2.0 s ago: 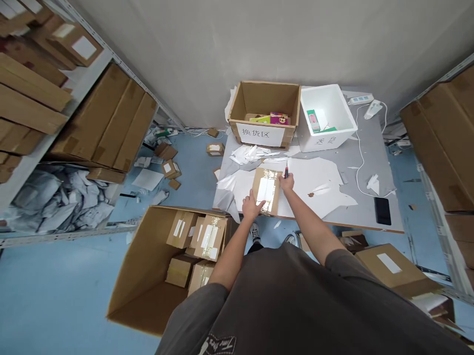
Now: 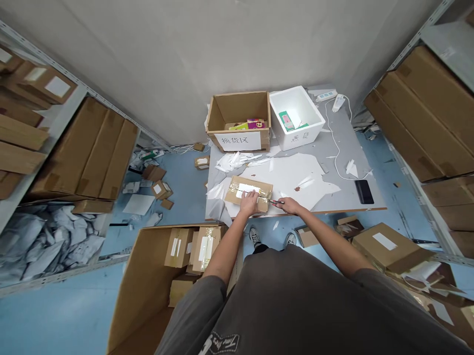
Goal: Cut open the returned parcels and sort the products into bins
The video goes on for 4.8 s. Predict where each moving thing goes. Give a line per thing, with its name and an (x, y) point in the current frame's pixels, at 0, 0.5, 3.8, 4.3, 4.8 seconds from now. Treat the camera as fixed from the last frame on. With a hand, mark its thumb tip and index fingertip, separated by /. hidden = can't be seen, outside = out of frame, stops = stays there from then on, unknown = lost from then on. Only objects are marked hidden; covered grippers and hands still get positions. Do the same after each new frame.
small taped cardboard parcel: (249, 194) (249, 198) (257, 188) (255, 192) (245, 194)
red and black utility knife: (277, 203) (288, 200) (279, 193) (277, 194) (259, 194)
left hand: (258, 211)/(259, 196) (261, 200)/(258, 193) (252, 196)/(242, 190) (240, 197)/(250, 199) (242, 205)/(240, 204)
right hand: (274, 204)/(276, 206) (285, 201)/(286, 204) (269, 197)/(274, 196) (268, 195)/(271, 196) (251, 195)/(255, 197)

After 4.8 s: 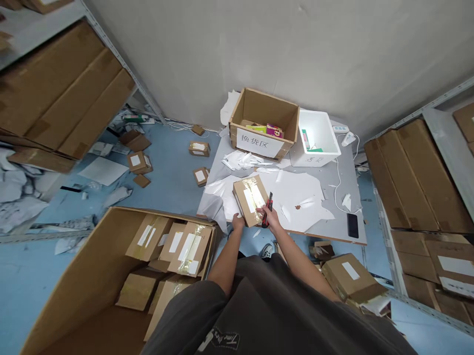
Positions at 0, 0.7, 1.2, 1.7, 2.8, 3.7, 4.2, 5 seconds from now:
red and black utility knife: (269, 205) (250, 185) (257, 208) (266, 222) (283, 219) (283, 216) (290, 216) (284, 209)
left hand: (245, 211)/(239, 208) (249, 208)/(242, 186) (249, 207)/(241, 186) (248, 207)/(241, 186) (256, 218)/(263, 203) (257, 218)/(262, 202) (263, 206)/(269, 190) (260, 200)/(264, 194)
right hand: (262, 204)/(264, 207) (248, 190)/(249, 188) (257, 215)/(258, 210) (268, 228)/(266, 226) (285, 224)/(282, 217) (283, 218)/(278, 213) (292, 216)/(289, 216) (286, 213)/(283, 208)

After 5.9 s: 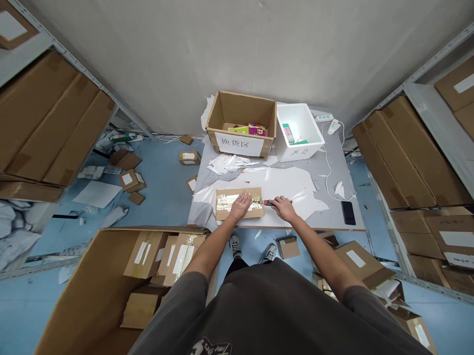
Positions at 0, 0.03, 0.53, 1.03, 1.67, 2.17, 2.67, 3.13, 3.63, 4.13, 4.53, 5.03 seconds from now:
red and black utility knife: (269, 203) (269, 203) (269, 203) (273, 205) (273, 200) (282, 208) (271, 204) (261, 201) (262, 203) (269, 208) (275, 211) (272, 206)
left hand: (251, 202)/(253, 197) (251, 202)/(253, 197) (251, 202)/(253, 197) (256, 202)/(257, 189) (256, 201)/(254, 192) (252, 205)/(250, 193) (234, 216)/(224, 202) (244, 215)/(226, 203) (240, 215)/(231, 201) (242, 218)/(248, 209) (250, 219)/(254, 203) (250, 219)/(254, 206)
right hand: (273, 207)/(270, 203) (273, 207)/(270, 203) (274, 207)/(271, 203) (275, 208)/(272, 205) (276, 203)/(272, 200) (277, 211)/(278, 208) unknown

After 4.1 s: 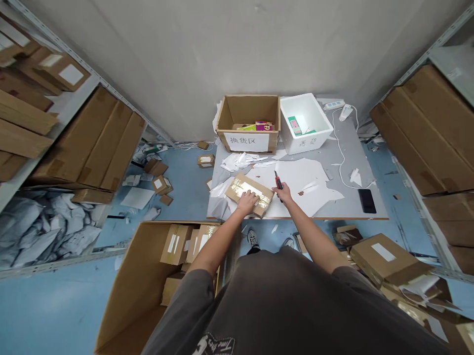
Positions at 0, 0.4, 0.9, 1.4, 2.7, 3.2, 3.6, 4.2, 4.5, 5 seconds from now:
red and black utility knife: (278, 197) (284, 200) (280, 196) (279, 195) (288, 205) (288, 203) (286, 206) (291, 212) (291, 213) (286, 206)
left hand: (252, 208)/(258, 200) (260, 209)/(263, 194) (260, 209)/(263, 196) (261, 210)/(265, 197) (261, 208)/(265, 196) (260, 208)/(264, 197) (260, 209)/(264, 197) (263, 198)/(264, 188) (264, 200)/(268, 185) (265, 197)/(266, 184)

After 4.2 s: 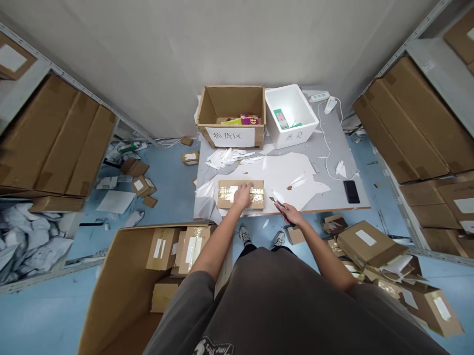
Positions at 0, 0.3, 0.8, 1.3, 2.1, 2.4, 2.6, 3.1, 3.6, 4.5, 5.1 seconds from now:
red and black utility knife: (280, 207) (279, 208) (274, 202) (272, 195) (293, 194) (301, 192) stops
left hand: (252, 194)/(252, 184) (253, 196)/(256, 181) (253, 193)/(254, 180) (253, 195)/(254, 185) (253, 194)/(253, 184) (253, 193)/(252, 184) (253, 195)/(252, 184) (255, 192)/(254, 184) (227, 199)/(224, 188) (220, 207)/(221, 204) (227, 201)/(230, 203)
right hand: (277, 205)/(281, 209) (278, 208)/(278, 211) (275, 203)/(275, 202) (272, 198)/(271, 195) (294, 191)/(292, 194) (305, 187)/(301, 191) (307, 189)/(304, 191) (261, 205)/(265, 199) (261, 200)/(265, 195) (236, 204)/(243, 191) (255, 198)/(260, 191)

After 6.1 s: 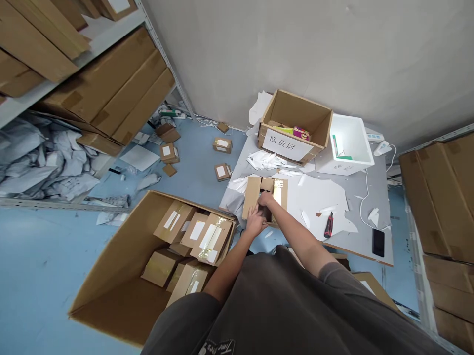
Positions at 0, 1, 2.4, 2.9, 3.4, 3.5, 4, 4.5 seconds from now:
small taped cardboard parcel: (265, 199) (269, 203) (271, 202) (271, 200) (269, 194) (268, 193) (263, 188) (270, 189)
white product in clear plastic bag: (272, 204) (272, 204) (267, 201) (267, 199) (269, 194) (272, 192) (333, 203) (327, 213)
left hand: (268, 226)/(267, 223) (283, 220)/(270, 210) (271, 228)/(269, 224) (265, 226)/(264, 218) (264, 219)/(263, 206) (263, 218)/(261, 202) (258, 211)/(257, 193) (298, 218)/(294, 204)
right hand: (253, 199)/(257, 193) (283, 202)/(281, 196) (266, 208)/(269, 207) (265, 209)/(269, 207) (266, 198)/(269, 193) (269, 196)/(272, 191) (317, 201)/(318, 194) (315, 213)/(312, 209)

